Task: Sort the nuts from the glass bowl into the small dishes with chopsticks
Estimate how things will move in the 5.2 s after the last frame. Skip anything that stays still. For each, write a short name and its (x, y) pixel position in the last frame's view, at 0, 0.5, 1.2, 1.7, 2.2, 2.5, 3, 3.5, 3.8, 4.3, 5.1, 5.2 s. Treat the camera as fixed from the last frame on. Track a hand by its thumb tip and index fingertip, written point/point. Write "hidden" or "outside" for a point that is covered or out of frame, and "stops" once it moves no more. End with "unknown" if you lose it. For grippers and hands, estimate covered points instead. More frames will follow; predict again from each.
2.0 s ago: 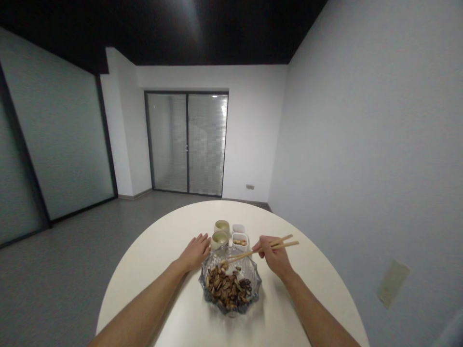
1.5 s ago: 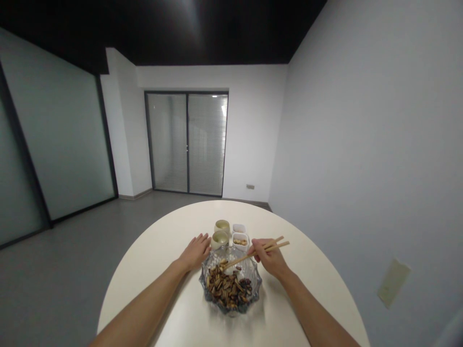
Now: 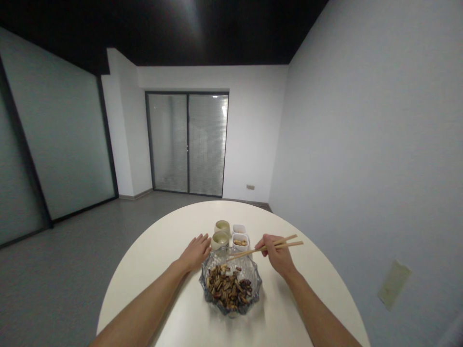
pair of wooden chopsticks: (264, 249) (256, 253) (274, 238) (274, 239) (258, 256) (255, 257) (269, 245) (270, 240) (273, 240) (253, 256) (260, 248) (264, 245)
small tan nut: hidden (221, 266) (238, 236) hidden hidden hidden hidden hidden hidden hidden hidden hidden
small tan nut: hidden hidden hidden hidden hidden (222, 269) (231, 245) hidden hidden hidden hidden hidden
small tan nut: hidden hidden hidden hidden hidden hidden hidden hidden hidden (218, 270) (221, 252) (225, 247)
right hand: (264, 234)/(255, 250) (254, 240)/(248, 254) (273, 226)/(264, 236) (271, 228)/(262, 238) (254, 242)/(249, 259) (250, 245)/(246, 261) (268, 231)/(258, 243) (267, 229)/(260, 238) (270, 229)/(261, 238) (250, 245)/(245, 259) (257, 237)/(250, 250) (262, 234)/(253, 246)

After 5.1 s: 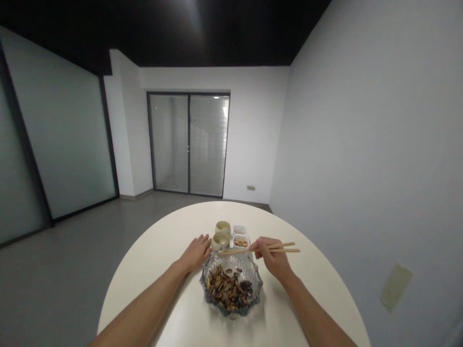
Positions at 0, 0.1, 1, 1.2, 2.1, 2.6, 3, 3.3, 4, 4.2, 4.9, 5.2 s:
pair of wooden chopsticks: (259, 250) (263, 246) (268, 244) (255, 254) (248, 256) (275, 237) (274, 239) (276, 241) (255, 254) (266, 254) (263, 253) (265, 250)
small tan nut: hidden hidden hidden hidden (212, 276) (239, 237) (242, 242) hidden hidden hidden hidden hidden
right hand: (257, 238)/(249, 251) (261, 236)/(252, 247) (266, 232)/(258, 242) (253, 240)/(246, 255) (249, 240)/(243, 256) (275, 225)/(266, 235) (271, 227)/(263, 238) (274, 227)/(264, 239) (252, 239)/(249, 255) (268, 231)/(262, 253) (261, 234)/(258, 253) (264, 232)/(259, 250)

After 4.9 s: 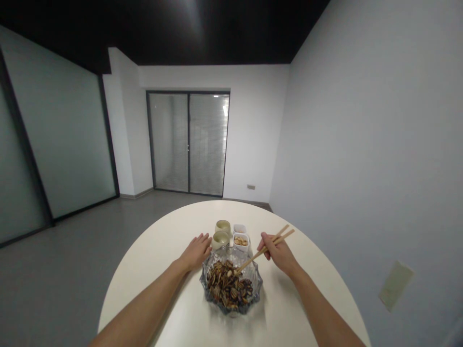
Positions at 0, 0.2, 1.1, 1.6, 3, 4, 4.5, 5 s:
pair of wooden chopsticks: (263, 251) (266, 248) (273, 236) (266, 247) (276, 236) (270, 247) (261, 258) (254, 255)
small brown nut: (234, 272) (235, 270) (244, 231) hidden hidden hidden hidden hidden
right hand: (262, 232)/(259, 251) (265, 231)/(260, 248) (274, 225)/(265, 233) (269, 229)/(261, 247) (279, 225)/(267, 234) (273, 228)/(266, 248) (259, 236)/(256, 258) (255, 235)/(251, 254)

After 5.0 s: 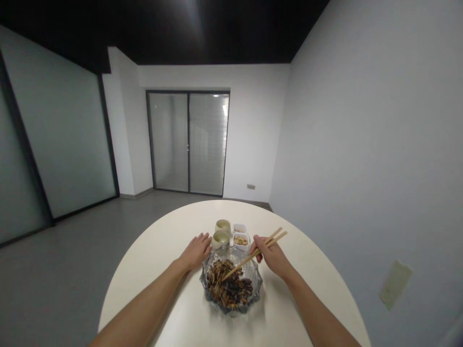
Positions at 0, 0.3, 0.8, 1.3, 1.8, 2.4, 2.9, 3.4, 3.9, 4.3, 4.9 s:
pair of wooden chopsticks: (253, 255) (259, 255) (251, 253) (258, 248) (252, 248) (255, 245) (261, 241) (261, 241) (261, 240) (257, 241) (258, 244)
striped sunflower seed: hidden hidden hidden hidden hidden (219, 254) (226, 237) (227, 237) (228, 234) (225, 236) hidden
right hand: (254, 235)/(250, 254) (260, 234)/(255, 253) (245, 245)/(248, 254) (251, 244)/(253, 247) (246, 244)/(245, 245) (249, 239)/(247, 238) (252, 235)/(250, 233) (251, 236)/(249, 234) (252, 234)/(249, 232) (248, 236)/(246, 235) (250, 238)/(247, 238)

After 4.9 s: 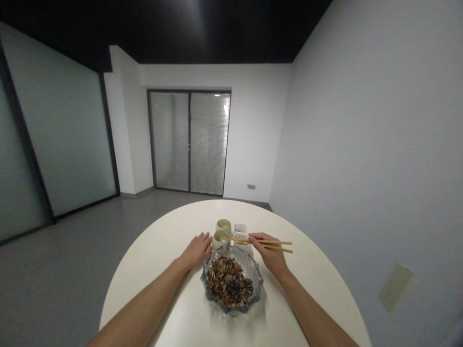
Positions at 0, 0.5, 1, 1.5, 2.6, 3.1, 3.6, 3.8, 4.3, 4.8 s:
pair of wooden chopsticks: (258, 243) (256, 242) (262, 246) (260, 252) (267, 243) (260, 246) (262, 245) (262, 248) (255, 252) (253, 254)
right hand: (250, 237)/(248, 237) (248, 232)/(246, 243) (257, 233)/(250, 244) (260, 237)/(251, 257) (268, 231)/(253, 243) (256, 236)/(246, 245) (265, 232)/(250, 246) (265, 232)/(251, 250) (256, 237)/(245, 254) (250, 244)/(243, 257)

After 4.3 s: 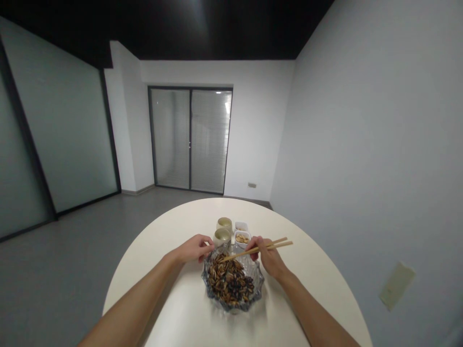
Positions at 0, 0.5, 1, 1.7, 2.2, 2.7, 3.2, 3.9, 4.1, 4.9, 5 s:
pair of wooden chopsticks: (256, 251) (255, 253) (254, 260) (260, 250) (264, 242) (259, 244) (272, 247) (267, 246) (264, 248) (260, 251) (258, 253)
striped sunflower seed: hidden hidden hidden (218, 250) (226, 233) hidden hidden hidden hidden hidden hidden
right hand: (258, 236)/(246, 252) (251, 242)/(244, 255) (243, 256)/(242, 265) (254, 240)/(248, 252) (258, 232)/(250, 241) (250, 235)/(245, 244) (270, 230)/(262, 250) (263, 233)/(257, 250) (260, 234)/(254, 251) (260, 236)/(252, 253) (257, 238)/(250, 256)

